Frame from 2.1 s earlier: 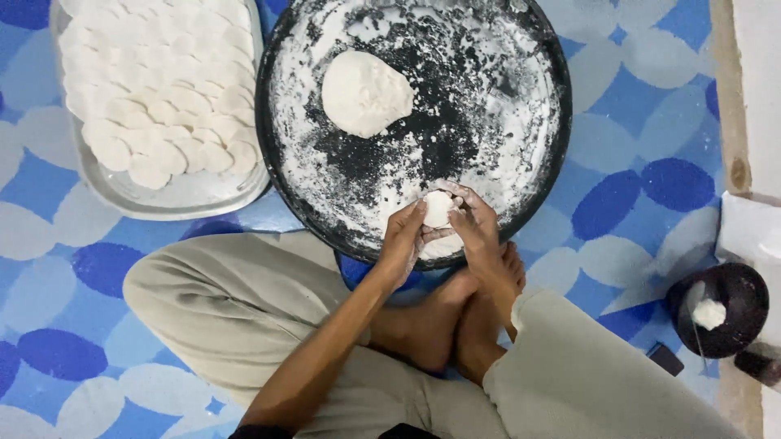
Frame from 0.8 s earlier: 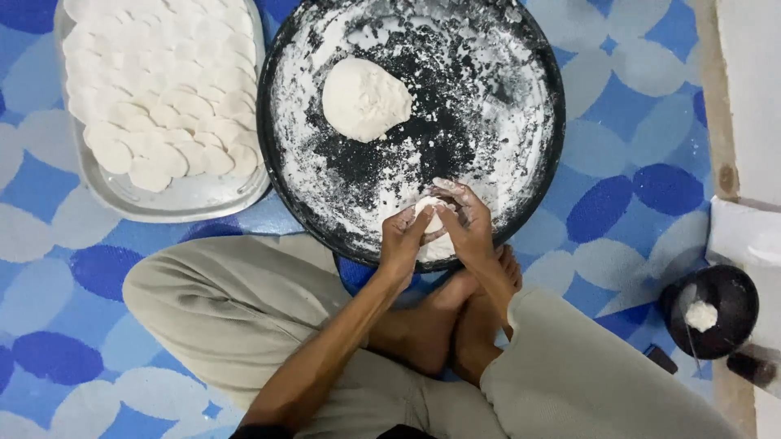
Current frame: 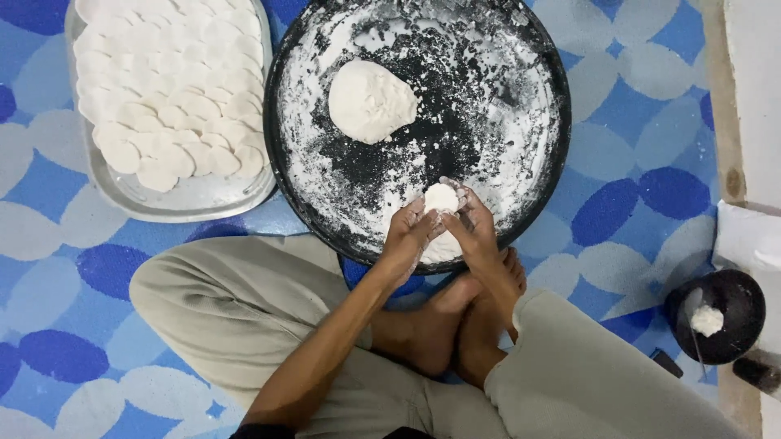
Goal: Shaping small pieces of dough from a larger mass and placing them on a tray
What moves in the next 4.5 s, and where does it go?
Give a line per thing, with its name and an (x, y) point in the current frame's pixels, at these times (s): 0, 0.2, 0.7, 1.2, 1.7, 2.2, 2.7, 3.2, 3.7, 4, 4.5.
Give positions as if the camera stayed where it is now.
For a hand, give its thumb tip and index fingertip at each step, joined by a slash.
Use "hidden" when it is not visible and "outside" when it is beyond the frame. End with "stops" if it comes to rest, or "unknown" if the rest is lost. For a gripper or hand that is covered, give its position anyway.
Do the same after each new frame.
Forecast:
flat round dough disc: (441, 200) (440, 202) (444, 203) (445, 207) (438, 209) (432, 203) (408, 206) (368, 195) (300, 193) (260, 186) (255, 186)
left hand: (430, 217)/(422, 199) (435, 213)/(425, 196) (439, 205)/(433, 195) (436, 209)/(442, 201) (425, 207)/(435, 202) (431, 209)/(432, 194) (413, 200)/(408, 190) (364, 194)/(365, 194) (279, 175)/(313, 188) (266, 175)/(263, 166) (257, 177)/(253, 177)
right hand: (440, 217)/(443, 188) (441, 218)/(447, 188) (446, 214)/(448, 186) (447, 215)/(444, 194) (447, 215)/(450, 188) (452, 207)/(447, 184) (424, 204)/(426, 190) (390, 188)/(390, 181) (323, 181)/(317, 181) (312, 188)/(287, 179) (276, 178)/(283, 182)

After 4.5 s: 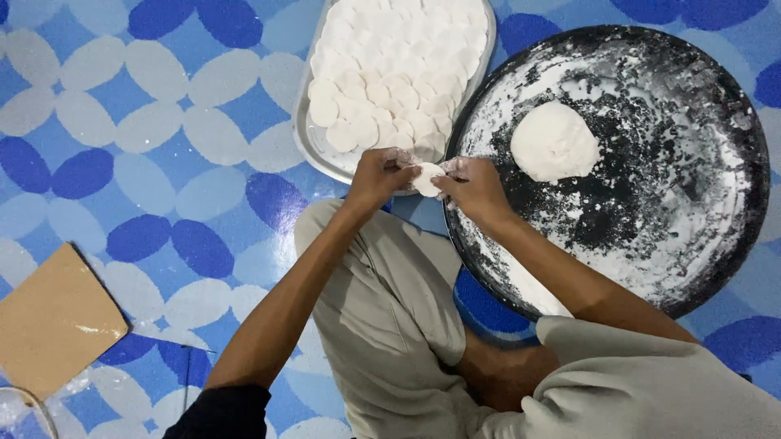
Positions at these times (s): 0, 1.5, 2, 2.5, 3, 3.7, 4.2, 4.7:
flat round dough disc: (427, 179) (415, 166) (410, 176) stops
left hand: (419, 171)/(414, 170) (411, 152)/(402, 157) (376, 138)/(378, 136) (565, 189)/(583, 128) (544, 194)/(560, 130) (543, 183)/(562, 132) (554, 197)/(568, 128) (549, 194)/(569, 132)
right hand: (435, 179)/(438, 184) (438, 156)/(434, 153) (582, 146)/(589, 127) (599, 206)/(628, 175) (561, 195)/(570, 160) (570, 181)/(576, 157) (557, 184)/(573, 140) (571, 171)/(575, 143)

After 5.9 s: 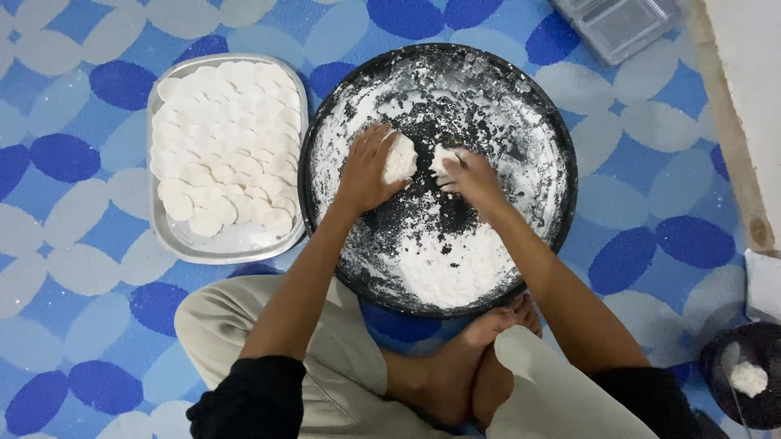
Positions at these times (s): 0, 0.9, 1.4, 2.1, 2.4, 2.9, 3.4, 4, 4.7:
small lump of dough: (444, 160) (471, 208) (463, 202) (412, 205) (435, 221) (442, 221) (431, 213) (461, 203) (436, 214)
left hand: (411, 182)/(397, 132) (391, 172)/(399, 164) (416, 201)/(419, 180) (395, 174)/(413, 212) (419, 201)/(438, 212) (419, 169)/(419, 145) (399, 167)/(411, 148) (454, 192)/(443, 166) (403, 177)/(426, 193)
right hand: (447, 159)/(450, 151) (473, 179)/(463, 187) (488, 171)/(463, 201) (469, 225)/(456, 193) (471, 218)/(487, 181) (460, 218)/(445, 190) (434, 198)/(437, 170) (470, 167)/(464, 142) (503, 160)/(513, 160)

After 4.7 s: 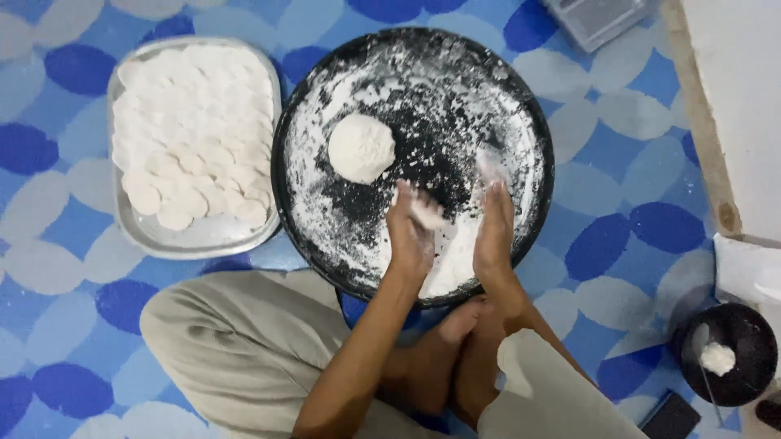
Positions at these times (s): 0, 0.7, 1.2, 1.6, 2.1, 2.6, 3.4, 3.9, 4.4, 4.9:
small lump of dough: (427, 216) (444, 192) (445, 219) (441, 232) (437, 245) (448, 225) (424, 207) (426, 207) (427, 207) (447, 214)
left hand: (392, 177)/(417, 195) (428, 172)/(432, 170) (431, 240)/(450, 204) (411, 241)/(413, 240) (413, 234)/(426, 222) (410, 254)/(418, 207) (428, 219)/(430, 197) (434, 220)/(430, 199) (429, 216)/(420, 189) (409, 196)/(402, 180)
right hand: (499, 163)/(503, 160) (445, 217)/(458, 180) (450, 228)/(441, 210) (438, 255)/(433, 245) (440, 251)/(438, 235) (433, 236)/(441, 223) (426, 237)/(421, 212) (439, 221)/(429, 224) (440, 220)/(428, 221) (457, 209)/(444, 208)

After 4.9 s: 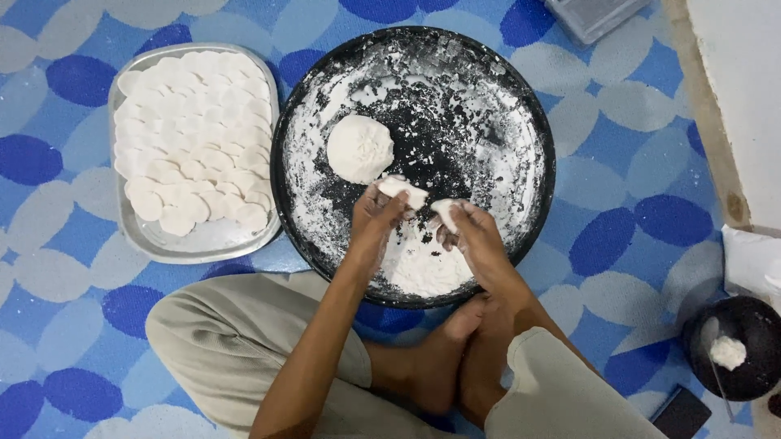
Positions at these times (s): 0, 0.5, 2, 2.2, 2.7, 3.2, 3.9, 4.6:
small lump of dough: (445, 213) (479, 223) (435, 200) (443, 193) (437, 184) (441, 182) (429, 232) (440, 229)
small elongated dough piece: (403, 191) (422, 151) (431, 161) stops
left hand: (406, 196)/(399, 181) (416, 165)/(415, 141) (365, 194)/(371, 185) (367, 197)/(371, 188) (371, 199)/(377, 189) (374, 202)/(380, 190) (430, 243)/(430, 205) (448, 237)/(448, 215)
right hand: (455, 208)/(443, 207) (485, 202)/(479, 212) (435, 204)/(431, 197) (439, 197)/(452, 192) (436, 180)/(451, 187) (443, 185)/(446, 178) (437, 231)/(436, 235) (477, 230)/(452, 238)

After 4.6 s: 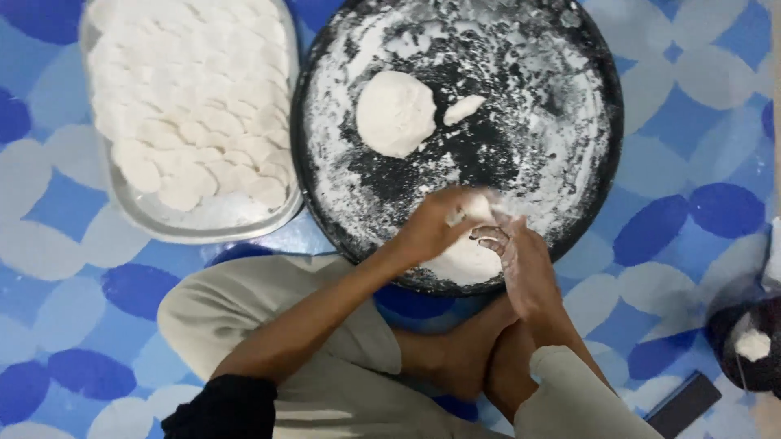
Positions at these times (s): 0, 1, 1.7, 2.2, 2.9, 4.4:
small lump of dough: (478, 209) (427, 217) (437, 216) (434, 216) (429, 217) (448, 204)
left hand: (488, 219)/(490, 193) (420, 174)/(443, 213) (443, 184)/(457, 203) (457, 188)/(470, 179) (429, 180)/(451, 195) (456, 194)/(466, 193)
right hand: (522, 212)/(487, 214) (502, 240)/(502, 225) (497, 242)/(488, 235) (493, 241)/(485, 232) (495, 245)/(486, 239) (491, 246)/(480, 245)

